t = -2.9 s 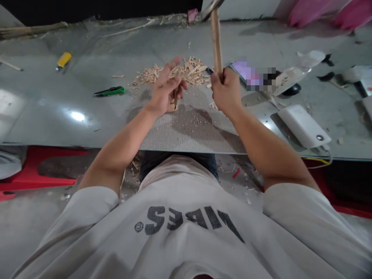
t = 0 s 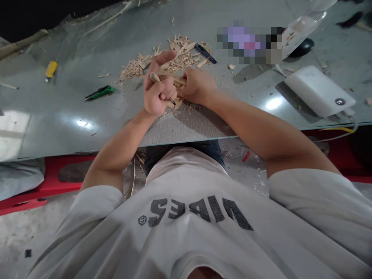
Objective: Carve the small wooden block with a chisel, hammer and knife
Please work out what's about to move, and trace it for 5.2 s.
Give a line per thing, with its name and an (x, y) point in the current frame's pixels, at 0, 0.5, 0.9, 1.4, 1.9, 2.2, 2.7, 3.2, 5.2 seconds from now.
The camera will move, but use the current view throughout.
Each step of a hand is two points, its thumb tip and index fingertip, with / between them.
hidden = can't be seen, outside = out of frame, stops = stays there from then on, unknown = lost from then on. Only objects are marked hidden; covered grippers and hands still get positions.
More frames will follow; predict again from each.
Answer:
wooden-handled hammer: (176, 81) (185, 48) (207, 33) (208, 47) (225, 8) (225, 8) (217, 56) (215, 64) (218, 42)
wooden-handled chisel: (161, 86) (167, 82) (176, 81) (179, 78) (180, 80) (179, 79) (180, 80) stops
left hand: (164, 64)/(167, 56) (179, 78)/(188, 70) (188, 89)/(197, 66) (190, 86)/(200, 66) (192, 87)/(201, 76) (192, 88)/(203, 75) (192, 89)/(202, 76) stops
right hand: (173, 90)/(181, 86) (199, 65)/(204, 70) (232, 56)/(247, 72) (247, 59)/(251, 73) (242, 57)/(246, 72) (241, 54)/(252, 70) (239, 71)/(248, 84) (227, 74)/(245, 88) (233, 73)/(247, 89)

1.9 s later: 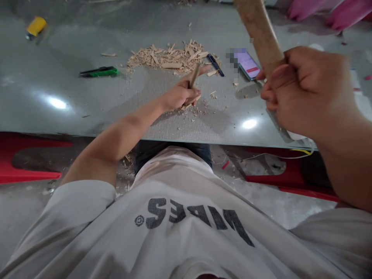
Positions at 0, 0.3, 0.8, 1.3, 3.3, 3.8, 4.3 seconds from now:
wooden-handled hammer: (260, 31) (262, 30) (238, 69) (234, 76) (244, 57) (230, 81) (230, 53)
wooden-handled chisel: (192, 81) (192, 81) (192, 82) (191, 82) (192, 85) (193, 86) (181, 77)
left hand: (203, 91)/(211, 83) (204, 92)/(213, 83) (202, 93)/(211, 83) (201, 94)/(213, 79) (203, 95)/(212, 82) (202, 97)/(212, 82) (197, 80)/(205, 74)
right hand: (260, 77)/(262, 90) (264, 74)/(268, 89) (253, 88)/(259, 100) (243, 87)/(254, 103) (251, 88)/(255, 105) (239, 96)/(248, 110) (213, 84)/(229, 88)

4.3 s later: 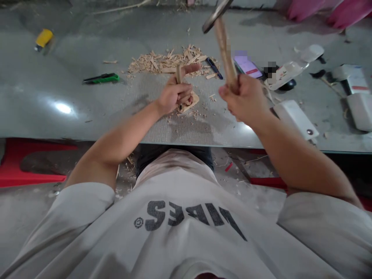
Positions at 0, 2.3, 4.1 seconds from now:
wooden-handled hammer: (227, 56) hidden (229, 81)
wooden-handled chisel: (179, 81) (189, 87) (188, 92)
left hand: (195, 83)/(203, 77) (198, 97)/(206, 79) (200, 99)/(207, 83)

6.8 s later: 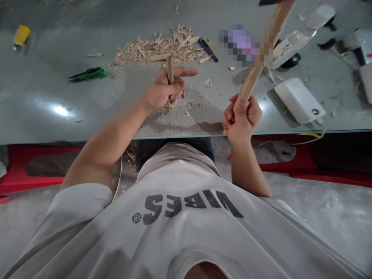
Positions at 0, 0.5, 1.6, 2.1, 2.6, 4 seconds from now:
wooden-handled hammer: (263, 54) (261, 53) (241, 47) (218, 54) (208, 77) (225, 64)
wooden-handled chisel: (170, 76) hidden (175, 80) (177, 79) (178, 80) (174, 79)
right hand: (244, 98)/(229, 102) (240, 99)/(227, 102) (243, 97)/(229, 102) (235, 96)/(226, 103) (223, 106)/(225, 112) (231, 104)/(222, 110)

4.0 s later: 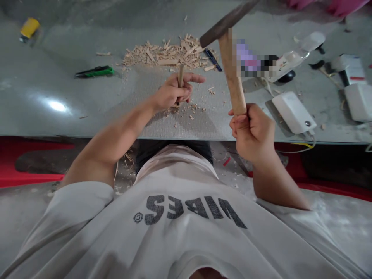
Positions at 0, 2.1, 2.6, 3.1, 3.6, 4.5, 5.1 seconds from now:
wooden-handled hammer: (232, 74) (231, 72) (221, 82) (225, 78) (224, 77) (222, 75) (228, 70)
wooden-handled chisel: (180, 83) (182, 85) (181, 86) (174, 77) (175, 78) (181, 79) (187, 77)
left hand: (193, 95)/(202, 85) (195, 94)/(200, 89) (193, 96)/(199, 90) (190, 88)/(199, 75) (186, 91)/(198, 78) (194, 89)/(201, 84) (200, 80)/(206, 81)
right hand: (236, 111)/(226, 116) (222, 116)/(225, 122) (224, 117)/(227, 122) (230, 114)/(223, 119) unknown

